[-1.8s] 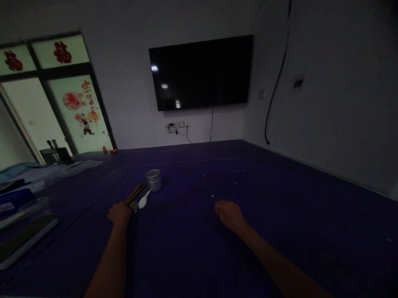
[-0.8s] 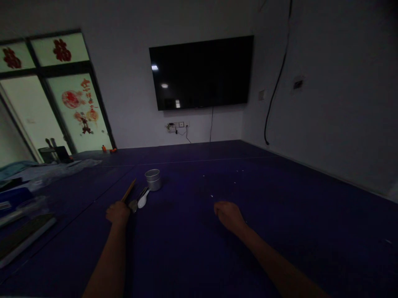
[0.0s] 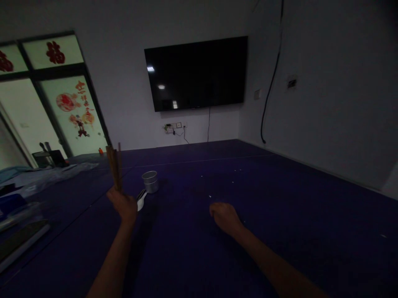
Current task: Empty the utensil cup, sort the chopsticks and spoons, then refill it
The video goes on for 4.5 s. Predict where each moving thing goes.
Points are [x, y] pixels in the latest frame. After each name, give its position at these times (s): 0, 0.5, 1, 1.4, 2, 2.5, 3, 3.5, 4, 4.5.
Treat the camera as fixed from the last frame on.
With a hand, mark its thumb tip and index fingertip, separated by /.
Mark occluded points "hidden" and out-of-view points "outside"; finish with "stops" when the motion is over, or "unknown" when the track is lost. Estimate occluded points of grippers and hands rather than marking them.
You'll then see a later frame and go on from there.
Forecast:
bundle of wooden chopsticks: [116, 175] [194, 198] [196, 207] [196, 208] [194, 210] stops
left hand: [125, 194]/[120, 186] [201, 204]/[199, 206] [202, 213]/[202, 213] [199, 207]/[201, 211] [197, 209]/[199, 214] [193, 212]/[195, 221] [192, 212]/[190, 218] [193, 217]/[191, 221] [191, 213]/[191, 214] [193, 212]/[195, 209]
right hand: [216, 212]/[210, 217] [209, 217]/[194, 201] [207, 224]/[192, 214] [206, 223]/[195, 219] [197, 236]/[191, 216] [199, 233]/[191, 215] [197, 243]/[192, 214] [198, 249]/[192, 214] [196, 246]/[192, 213] [196, 243]/[191, 215]

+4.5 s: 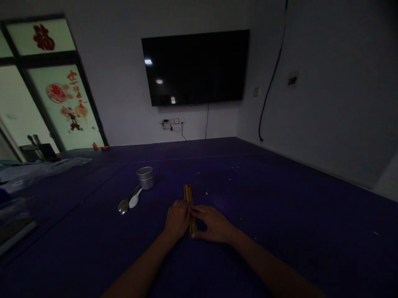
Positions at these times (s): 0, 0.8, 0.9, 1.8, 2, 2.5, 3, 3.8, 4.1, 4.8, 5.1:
right hand: [191, 241]/[187, 212] [191, 235]/[187, 217] [190, 233]/[187, 216] [191, 231]/[187, 217] stops

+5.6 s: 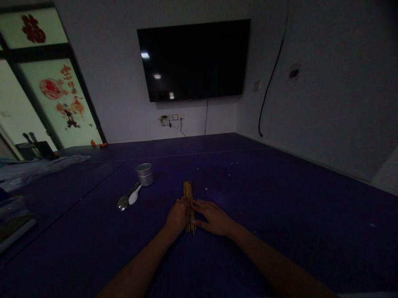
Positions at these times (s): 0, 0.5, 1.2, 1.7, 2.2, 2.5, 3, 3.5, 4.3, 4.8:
right hand: [192, 224]/[189, 206] [193, 222]/[189, 207] [193, 220]/[189, 217] unknown

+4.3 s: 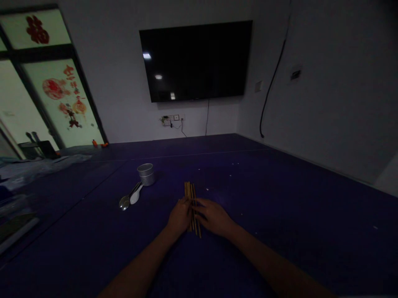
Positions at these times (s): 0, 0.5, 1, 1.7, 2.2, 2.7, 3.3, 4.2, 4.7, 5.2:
left hand: [190, 208]/[196, 202] [189, 208]/[195, 203] [189, 208]/[195, 201] [191, 206]/[195, 202] [192, 199]/[195, 202] [190, 194]/[187, 204] [180, 201]/[178, 207] [175, 195]/[173, 200] [181, 198]/[179, 203] [182, 203]/[183, 197]
right hand: [197, 216]/[191, 209] [195, 217]/[193, 214] [196, 215]/[195, 213] [207, 213]/[203, 210] [203, 210]/[197, 208] [192, 209]/[187, 206] [193, 216]/[186, 211] [191, 220]/[184, 210] stops

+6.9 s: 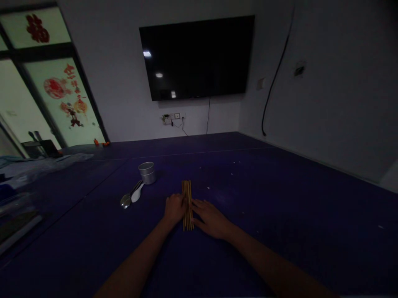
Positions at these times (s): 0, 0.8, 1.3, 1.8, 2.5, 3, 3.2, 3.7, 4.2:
left hand: [185, 200]/[186, 196] [184, 199]/[184, 201] [183, 200]/[182, 200] [183, 200]/[180, 199] [183, 199]/[181, 199] [182, 198]/[181, 199] stops

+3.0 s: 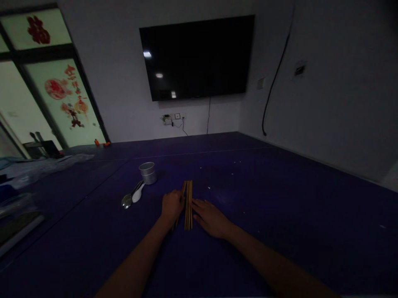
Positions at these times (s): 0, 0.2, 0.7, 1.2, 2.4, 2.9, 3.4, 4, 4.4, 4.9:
left hand: [182, 198]/[182, 199] [183, 199]/[182, 200] [184, 200]/[181, 202] [184, 198]/[183, 202] [180, 200]/[181, 201] [185, 200]/[190, 196] stops

